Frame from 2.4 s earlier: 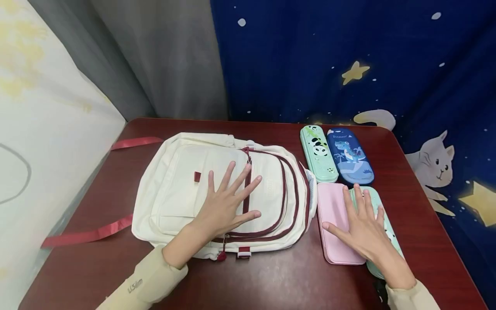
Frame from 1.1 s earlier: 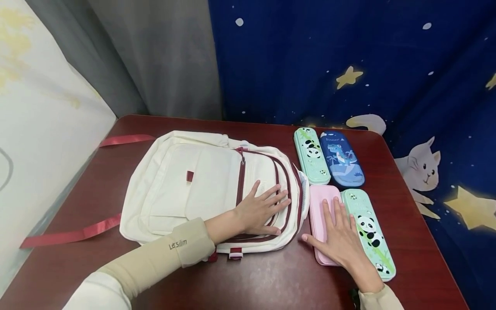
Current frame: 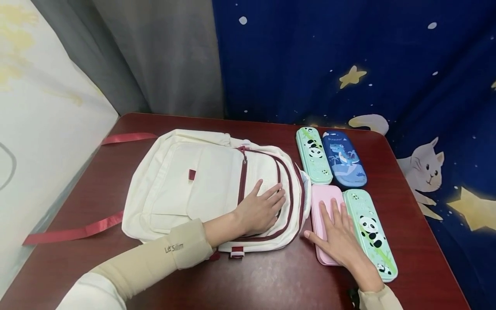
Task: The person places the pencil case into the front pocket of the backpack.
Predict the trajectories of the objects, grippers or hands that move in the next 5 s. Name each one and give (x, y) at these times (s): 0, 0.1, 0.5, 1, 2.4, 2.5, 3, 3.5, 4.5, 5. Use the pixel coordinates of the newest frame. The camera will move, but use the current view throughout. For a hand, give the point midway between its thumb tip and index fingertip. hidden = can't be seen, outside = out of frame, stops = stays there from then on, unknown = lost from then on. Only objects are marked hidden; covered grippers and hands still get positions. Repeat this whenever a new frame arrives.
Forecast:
pink pencil case: (330, 225) (330, 225) (330, 225) (330, 225) (330, 225) (330, 225) (330, 225) (330, 225) (334, 219) (299, 204)
left hand: (277, 207) (278, 207) (265, 201) (252, 195) (181, 201) (185, 203) (196, 206) (196, 206) unknown

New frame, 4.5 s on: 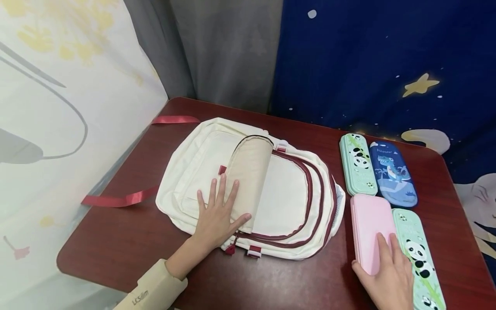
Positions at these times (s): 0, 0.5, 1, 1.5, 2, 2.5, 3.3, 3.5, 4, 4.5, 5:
pink pencil case: (375, 236) (341, 214) (303, 215) (299, 214) (295, 211) (277, 214) (283, 216) (282, 216) (272, 212) stops
right hand: (365, 250) (341, 232) (308, 234) (305, 232) (300, 231) (282, 233) (295, 232) (298, 231) (287, 225) (276, 222) (272, 218)

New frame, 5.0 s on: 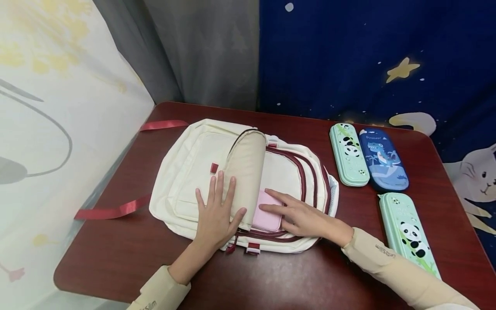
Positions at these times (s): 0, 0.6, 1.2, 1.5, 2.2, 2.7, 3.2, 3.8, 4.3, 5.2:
right hand: (268, 214) (275, 206) (276, 199) (274, 197) (266, 192) (265, 192) (266, 190) (343, 189) (388, 214) (402, 249)

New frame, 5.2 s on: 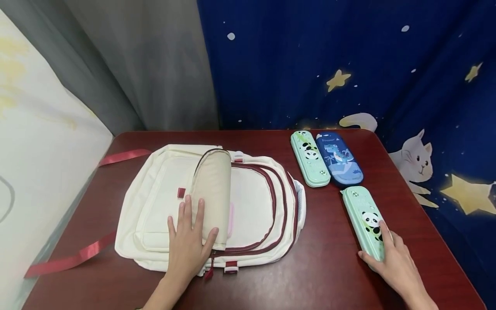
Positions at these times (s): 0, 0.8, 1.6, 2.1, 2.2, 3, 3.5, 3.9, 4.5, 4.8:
mint green panda pencil case: (369, 226) (344, 198) (275, 192) (259, 189) (259, 189) (246, 186) stops
right hand: (368, 236) (346, 214) (284, 202) (269, 198) (269, 198) (252, 195) (248, 195) (253, 194) (269, 189) (269, 186)

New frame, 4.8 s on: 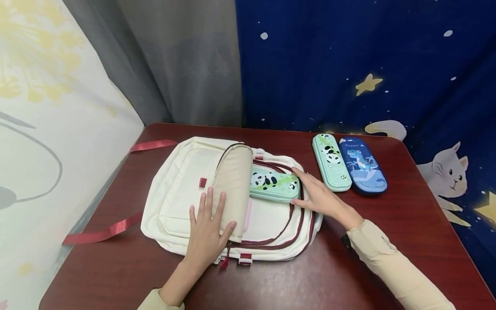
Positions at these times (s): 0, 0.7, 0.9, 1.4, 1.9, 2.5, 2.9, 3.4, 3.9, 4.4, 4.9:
mint green panda pencil case: (267, 184) (267, 182) (267, 181) (265, 179) (261, 177) (259, 177) (260, 177) (259, 183) stops
right hand: (288, 185) (282, 181) (277, 180) (271, 178) (262, 176) (257, 174) (255, 173) (264, 171) (336, 160) (356, 173) (363, 175)

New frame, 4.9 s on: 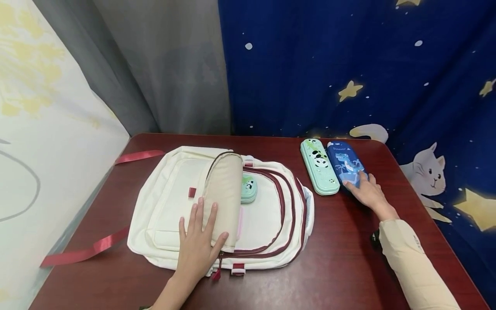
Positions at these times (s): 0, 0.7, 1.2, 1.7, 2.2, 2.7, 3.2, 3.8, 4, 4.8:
blue dinosaur pencil case: (347, 165) (348, 167) (348, 168) (367, 162) (348, 152) (291, 188) (287, 209) stops
right hand: (350, 177) (349, 178) (349, 178) (370, 170) (355, 165) (305, 199) (302, 220) stops

